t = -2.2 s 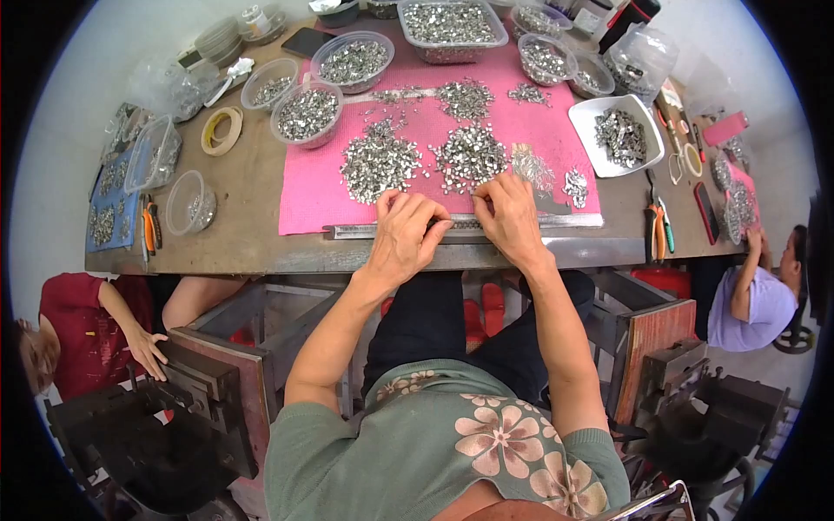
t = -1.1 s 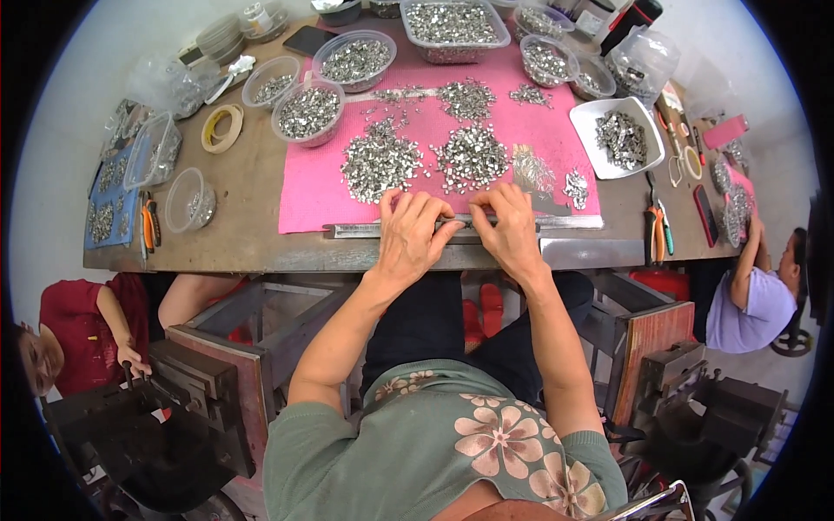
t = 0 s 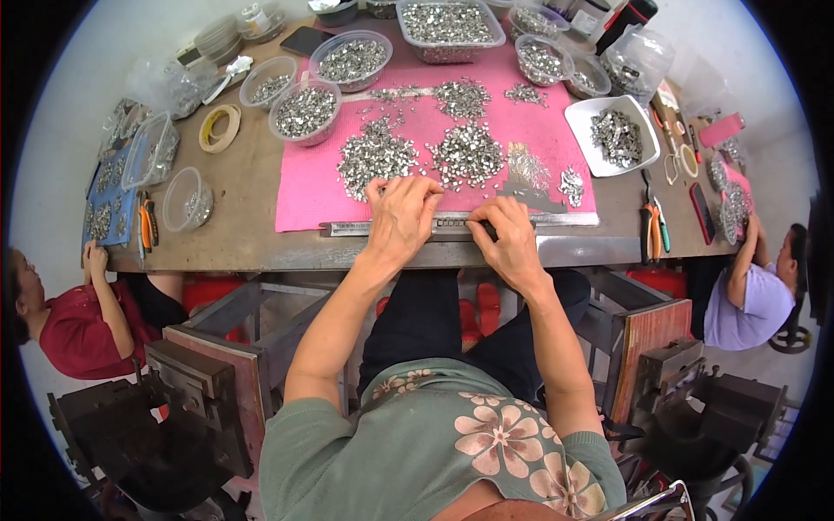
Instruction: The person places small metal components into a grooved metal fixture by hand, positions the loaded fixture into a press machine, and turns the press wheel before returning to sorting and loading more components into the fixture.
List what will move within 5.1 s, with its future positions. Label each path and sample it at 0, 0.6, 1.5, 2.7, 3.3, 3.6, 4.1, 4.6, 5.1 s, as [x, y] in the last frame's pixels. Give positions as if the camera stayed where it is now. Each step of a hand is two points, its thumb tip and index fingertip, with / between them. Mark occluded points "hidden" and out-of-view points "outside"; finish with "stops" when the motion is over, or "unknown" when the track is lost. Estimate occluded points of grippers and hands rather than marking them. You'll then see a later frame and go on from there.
left hand: [438, 196]/[437, 191] [436, 185]/[433, 181] [473, 223]/[469, 213] [444, 195]/[438, 188] [439, 198]/[435, 194] [439, 197]/[436, 194] [483, 224]/[480, 220] [476, 221]/[472, 217] [479, 221]/[474, 216]
right hand: [473, 224]/[476, 219] [486, 198]/[489, 194] [500, 193]/[503, 187] [483, 189]/[486, 186] [490, 222]/[490, 220] [474, 188]/[476, 183] [493, 195]/[496, 193] [498, 219]/[501, 215] [507, 209]/[507, 203]

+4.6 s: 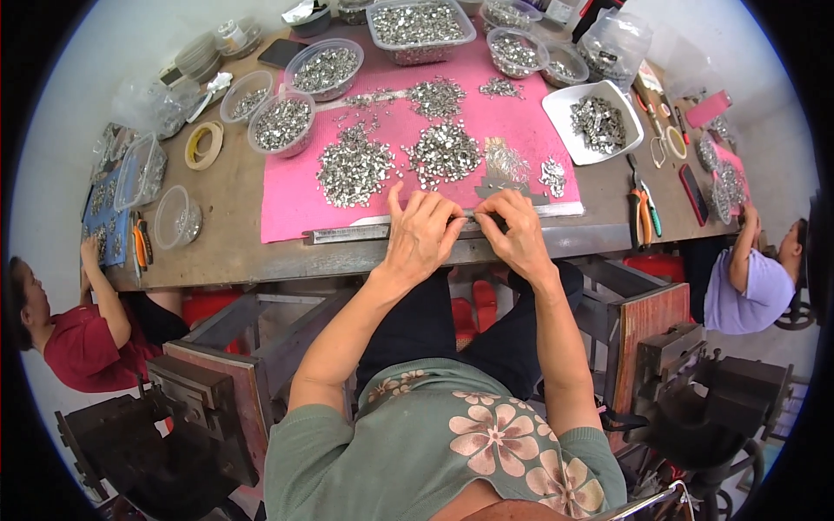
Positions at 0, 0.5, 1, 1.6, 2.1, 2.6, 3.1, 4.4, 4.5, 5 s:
grooved metal fixture: [469, 227] [469, 227] [469, 227] [469, 227] [469, 227] [454, 239] [508, 224] [461, 225] stops
long thin metal strip: [357, 233] [357, 233] [357, 233] [357, 233] [357, 233] [350, 232] [470, 220] [451, 225] stops
left hand: [459, 219]/[455, 216] [462, 219]/[457, 214] [448, 213]/[447, 207] [446, 212]/[444, 207] [405, 211]/[403, 204] [326, 246]/[315, 225] [468, 237]/[473, 213] [438, 109]/[439, 96] [438, 109]/[439, 98] [456, 187]/[459, 183]
right hand: [482, 216]/[484, 211] [490, 205]/[489, 199] [491, 188]/[494, 184] [487, 216]/[486, 211] [488, 217]/[489, 211] [479, 218]/[485, 210] [519, 220]/[524, 205] [460, 112]/[461, 107] [461, 112]/[463, 108] [478, 189]/[478, 187]

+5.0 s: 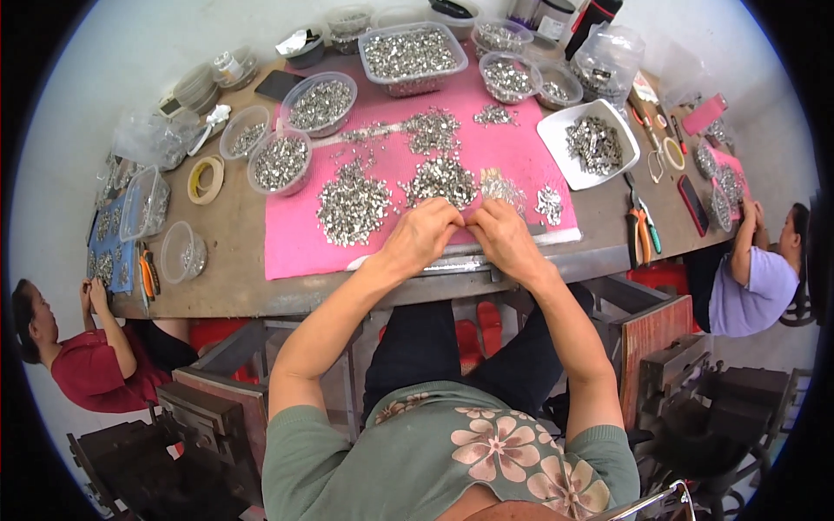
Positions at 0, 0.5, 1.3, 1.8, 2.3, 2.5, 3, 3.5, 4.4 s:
left hand: [453, 220]/[456, 216] [436, 234]/[435, 228] [439, 239]/[438, 235] [455, 256]/[455, 252] [464, 262]/[464, 257] [465, 267]/[466, 261] [444, 228]/[444, 223] [439, 231]/[439, 227] [437, 240]/[437, 235]
right hand: [475, 222]/[475, 220] [475, 227]/[476, 223] [482, 261]/[481, 255] [480, 262]/[481, 255] [491, 261]/[486, 252] [491, 260]/[486, 252] [491, 262]/[486, 252] [504, 216]/[507, 212] [510, 220]/[509, 215]

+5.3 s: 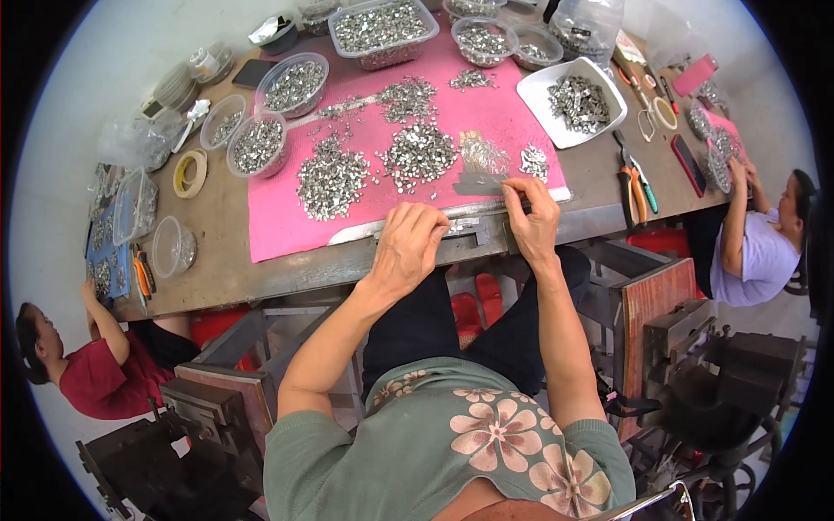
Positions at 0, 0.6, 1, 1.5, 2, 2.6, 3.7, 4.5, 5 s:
left hand: [441, 229]/[442, 224] [475, 184]/[475, 177] [468, 184]/[467, 179] [471, 186]/[472, 181] [442, 190]/[456, 180] [433, 225]/[441, 216] [439, 231]/[440, 214] stops
right hand: [507, 188]/[508, 183] [511, 187]/[512, 182] [511, 186]/[512, 182] [510, 186]/[511, 182] [489, 186]/[489, 179] [469, 214]/[472, 212] [465, 223]/[470, 222] stops

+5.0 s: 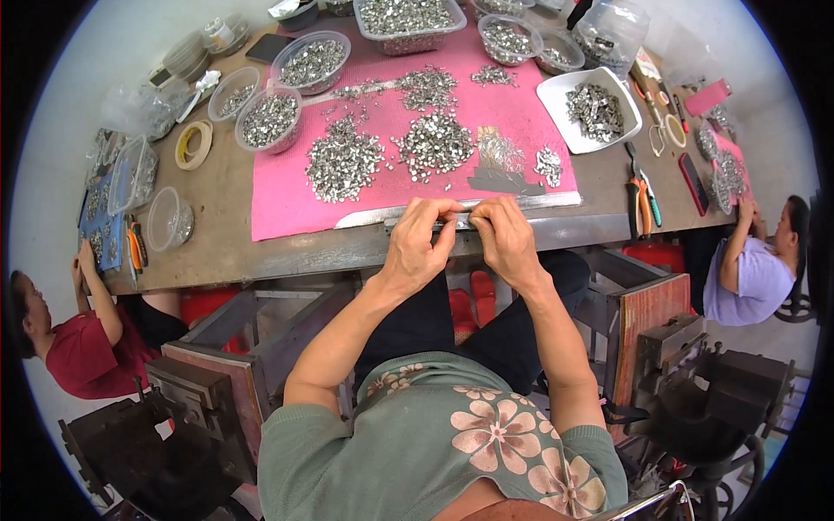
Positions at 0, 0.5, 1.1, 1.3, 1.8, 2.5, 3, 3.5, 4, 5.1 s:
left hand: [451, 222]/[454, 206] [452, 224]/[459, 209] [458, 238]/[492, 210] [453, 240]/[477, 220] [456, 223]/[456, 216] [457, 223]/[455, 217] [451, 233]/[450, 205] [448, 234]/[452, 208] [448, 230]/[448, 204] [458, 222]/[457, 194]
right hand: [474, 219]/[478, 217] [487, 215]/[484, 208] [487, 215]/[485, 208] [490, 210]/[487, 203] [485, 174]/[487, 169] [488, 172]/[488, 167] [476, 214]/[480, 211] [475, 221]/[476, 214] [473, 216]/[472, 212] [479, 209]/[478, 203]

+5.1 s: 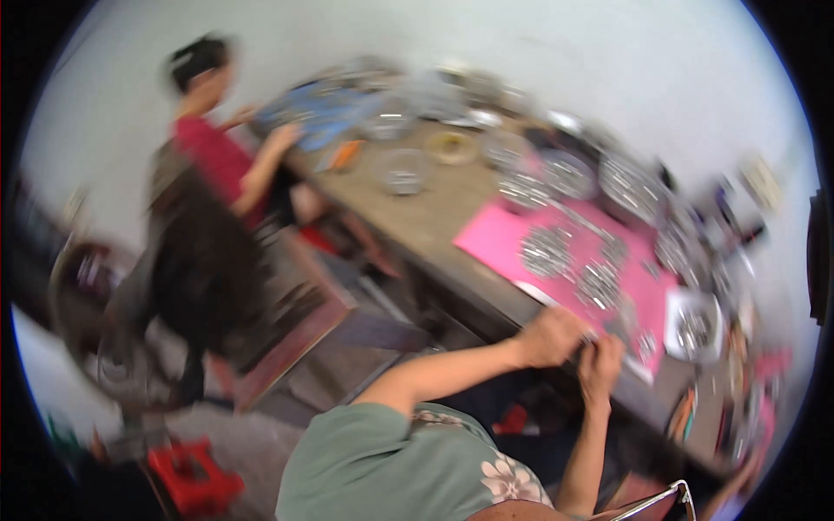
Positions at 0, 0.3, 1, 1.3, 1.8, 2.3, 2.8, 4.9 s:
left hand: [576, 342]/[590, 324] [569, 345]/[585, 329] [564, 350]/[582, 333] [568, 346]/[584, 329] [568, 345]/[584, 327] [568, 244]/[577, 236] [553, 239]/[559, 230] [546, 292]/[558, 294]
right hand: [591, 345]/[594, 340] [632, 317]/[636, 314] [639, 283]/[641, 284] [599, 344]/[601, 344] [589, 350]/[593, 346] [604, 294]/[604, 288] [576, 239]/[585, 238] [562, 327]/[567, 325]

